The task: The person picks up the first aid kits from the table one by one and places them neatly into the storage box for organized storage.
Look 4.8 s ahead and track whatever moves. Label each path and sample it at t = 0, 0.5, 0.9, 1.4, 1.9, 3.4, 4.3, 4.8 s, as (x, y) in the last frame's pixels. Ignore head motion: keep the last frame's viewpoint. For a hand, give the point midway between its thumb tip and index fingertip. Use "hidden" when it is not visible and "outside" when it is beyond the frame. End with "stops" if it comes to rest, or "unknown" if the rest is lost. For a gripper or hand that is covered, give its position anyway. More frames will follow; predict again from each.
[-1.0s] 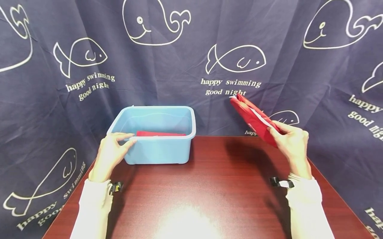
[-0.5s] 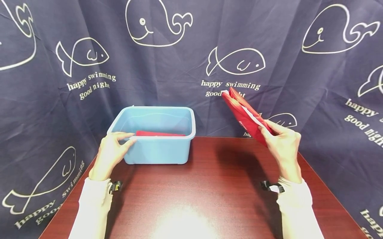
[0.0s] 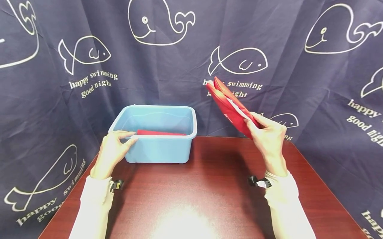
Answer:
red first aid kit pouch: (232, 108) (206, 98) (190, 95) (174, 91) (163, 97) (162, 109) (160, 131) (160, 131)
right hand: (253, 115) (227, 105) (209, 102) (194, 98) (181, 103) (178, 112) (179, 109) (192, 112)

